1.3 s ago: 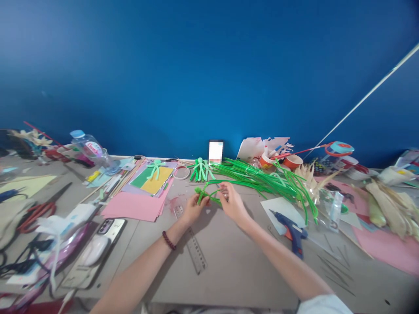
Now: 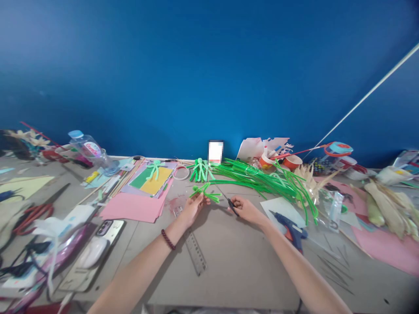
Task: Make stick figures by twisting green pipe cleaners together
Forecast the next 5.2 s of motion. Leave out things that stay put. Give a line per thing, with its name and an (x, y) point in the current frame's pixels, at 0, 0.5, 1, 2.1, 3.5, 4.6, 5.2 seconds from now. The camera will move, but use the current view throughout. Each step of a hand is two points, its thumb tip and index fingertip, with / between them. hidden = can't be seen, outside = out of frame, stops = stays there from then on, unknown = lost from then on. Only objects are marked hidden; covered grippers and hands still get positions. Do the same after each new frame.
green pipe cleaner stick figure: (205, 193) (206, 194) (212, 200) (212, 200) (209, 197) stops
small black-handled scissors: (230, 203) (229, 205) (228, 210) (227, 214) (231, 202) hidden hidden
left hand: (204, 194)/(204, 197) (206, 195)/(206, 198) (214, 200)/(213, 206) (215, 202)/(212, 206) (209, 201)/(212, 199) (211, 202)/(213, 200) (210, 199)/(207, 201)
right hand: (227, 209)/(230, 207) (229, 213)/(232, 211) (225, 216)/(229, 216) (223, 219)/(232, 224) (234, 207)/(238, 211) (213, 200)/(213, 202) (215, 199)/(214, 202)

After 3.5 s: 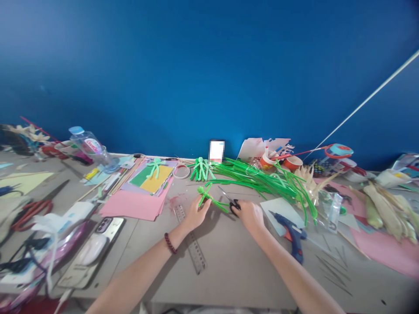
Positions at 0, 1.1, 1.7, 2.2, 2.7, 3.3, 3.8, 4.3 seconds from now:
right hand: (233, 206)/(238, 211) (214, 199)/(213, 201) (215, 199)/(214, 201) (214, 204)/(214, 205) (215, 198)/(214, 205) stops

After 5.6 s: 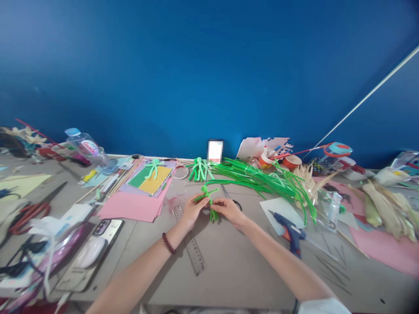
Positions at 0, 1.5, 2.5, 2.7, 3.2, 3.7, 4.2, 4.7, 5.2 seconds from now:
left hand: (209, 199)/(207, 195) (216, 207)/(219, 207) (216, 205)/(216, 206) (216, 206)/(216, 209) (211, 203)/(211, 198) (213, 202)/(212, 200) (217, 206)/(214, 204) (216, 203)/(216, 203) (217, 205)/(214, 206)
right hand: (210, 207)/(211, 207) (220, 201)/(216, 196) (220, 195)/(217, 187) (219, 195)/(217, 191) (223, 190)/(224, 188) (215, 199)/(214, 199) (214, 201)/(213, 200) (214, 199)/(215, 200) (215, 204)/(212, 200)

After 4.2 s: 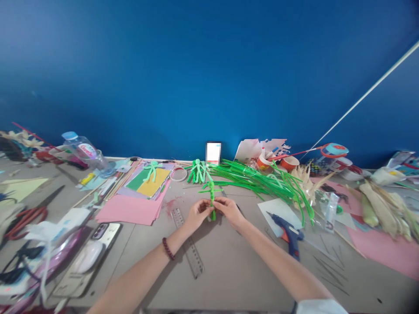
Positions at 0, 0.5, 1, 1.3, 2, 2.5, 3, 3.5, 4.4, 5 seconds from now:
green pipe cleaner stick figure: (212, 198) (215, 198) (211, 198) (210, 198) (208, 199) (204, 203) (202, 201) (204, 204) stops
left hand: (215, 208)/(213, 206) (214, 205)/(215, 205) (215, 207)/(213, 208) (214, 205)/(213, 210) (205, 199)/(207, 202) (211, 203)/(208, 211) (205, 198)/(205, 201) (210, 203)/(208, 209) stops
right hand: (213, 203)/(212, 202) (213, 201)/(214, 202) (213, 206)/(211, 202) (215, 208)/(209, 204) (215, 204)/(210, 206) (213, 210)/(209, 212) (217, 203)/(214, 202) stops

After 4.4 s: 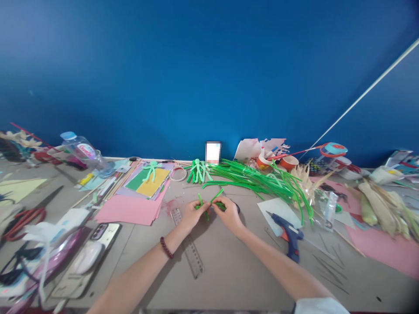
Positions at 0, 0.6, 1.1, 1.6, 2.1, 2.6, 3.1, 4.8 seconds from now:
green pipe cleaner stick figure: (206, 204) (206, 204) (204, 203) (204, 201) (203, 200) (203, 201) (203, 200) (200, 196)
left hand: (211, 203)/(210, 209) (210, 202)/(210, 207) (208, 201)/(207, 202) (205, 199)/(205, 198) (209, 203)/(209, 203) (209, 203)/(208, 208) unknown
right hand: (215, 205)/(213, 204) (215, 204)/(213, 203) (214, 203)/(211, 202) (217, 202)/(211, 201) (213, 204)/(208, 204) (210, 205)/(208, 210) (209, 207)/(212, 216) (204, 214)/(205, 220)

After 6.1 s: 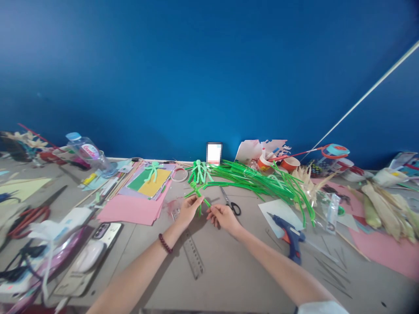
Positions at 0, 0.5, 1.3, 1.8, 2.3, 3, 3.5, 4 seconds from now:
green pipe cleaner stick figure: (199, 194) (199, 194) (205, 196) (210, 196) (211, 195) (205, 195) stops
single green pipe cleaner: hidden hidden hidden hidden hidden hidden (232, 171) (232, 163)
left hand: (204, 198)/(202, 205) (205, 198)/(201, 206) (209, 202)/(206, 208) (210, 203)/(210, 205) (210, 204)/(211, 207) (207, 199)/(205, 197) stops
right hand: (209, 207)/(207, 214) (208, 209)/(207, 216) (208, 209)/(207, 217) (212, 204)/(210, 212) (212, 208)/(213, 217) (225, 173)/(226, 171) (224, 173)/(224, 173) (224, 160)/(223, 161)

